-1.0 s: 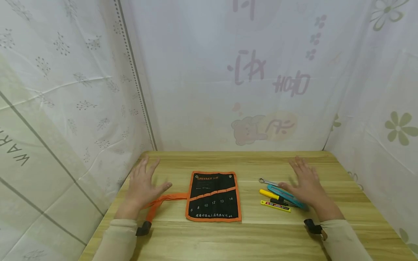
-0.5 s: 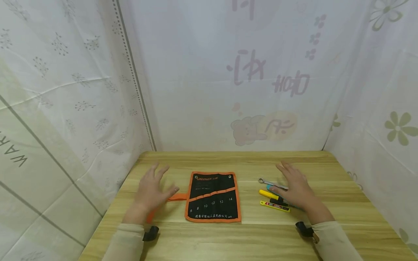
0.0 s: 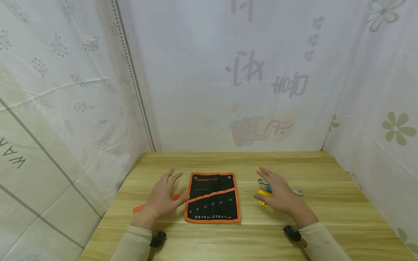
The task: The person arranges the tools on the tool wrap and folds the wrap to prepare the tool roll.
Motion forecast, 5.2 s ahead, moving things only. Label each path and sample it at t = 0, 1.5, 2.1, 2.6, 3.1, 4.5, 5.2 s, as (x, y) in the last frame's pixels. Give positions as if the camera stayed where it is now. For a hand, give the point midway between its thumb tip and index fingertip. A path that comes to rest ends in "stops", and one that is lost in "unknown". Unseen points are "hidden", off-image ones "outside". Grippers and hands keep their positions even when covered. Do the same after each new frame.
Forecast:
black tool wrap with orange trim: (213, 198) (213, 198) (215, 199) (216, 200) (217, 199) (219, 204) (221, 205)
left hand: (180, 186) (194, 207) (194, 208) (194, 209) (192, 207) (198, 209) (202, 212)
right hand: (252, 184) (232, 213) (232, 209) (233, 209) (234, 211) (236, 215) (233, 216)

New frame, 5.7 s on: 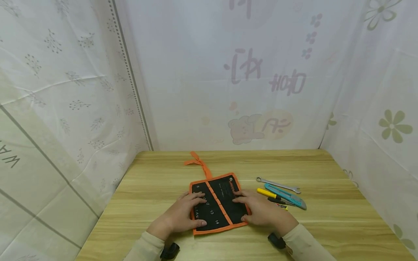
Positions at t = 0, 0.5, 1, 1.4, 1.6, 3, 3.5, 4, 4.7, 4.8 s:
left hand: (201, 213) (201, 214) (203, 214) (211, 222) (214, 224) (221, 228) stops
right hand: (231, 211) (230, 217) (230, 218) (230, 218) (230, 218) (240, 200) (263, 182) (279, 180) (283, 189) (283, 189)

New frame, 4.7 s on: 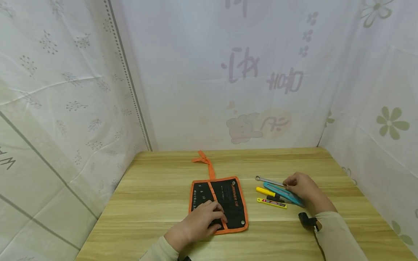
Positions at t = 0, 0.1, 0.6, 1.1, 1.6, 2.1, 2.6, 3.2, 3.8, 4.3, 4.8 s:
silver combination wrench: (276, 183) (276, 183) (277, 181) (279, 181) (279, 181) (277, 177) (269, 177) (258, 181) (248, 191) (244, 199) (242, 206)
right hand: (282, 187) (282, 187) (283, 187) (283, 186) (281, 185) (278, 181) (269, 181) (258, 184) (249, 194) (245, 200) (243, 206)

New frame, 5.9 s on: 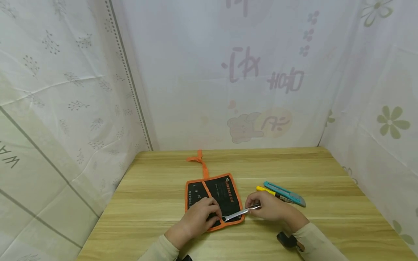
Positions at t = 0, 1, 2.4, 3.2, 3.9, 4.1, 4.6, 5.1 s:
silver combination wrench: (242, 212) (238, 215) (233, 216) (229, 220) stops
right hand: (242, 212) (242, 217) (239, 216) (230, 223) (227, 225) stops

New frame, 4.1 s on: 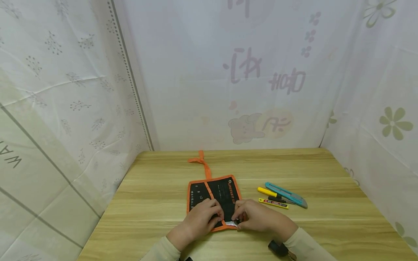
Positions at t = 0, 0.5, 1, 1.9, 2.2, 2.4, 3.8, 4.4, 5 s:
left hand: (218, 221) (218, 222) (215, 214) stops
right hand: (228, 227) (229, 228) (229, 228) (229, 228) (229, 228) (229, 228) (257, 193) (270, 189) (279, 192)

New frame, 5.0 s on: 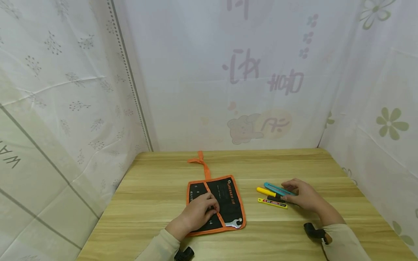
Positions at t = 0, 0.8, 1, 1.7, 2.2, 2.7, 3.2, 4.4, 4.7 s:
teal utility knife: (283, 191) (284, 192) (283, 192) (283, 191) (284, 190) (283, 188) (280, 188) (260, 190) (254, 192)
right hand: (278, 192) (280, 196) (281, 196) (281, 196) (281, 192) (279, 190) (276, 190) (257, 192) (250, 195)

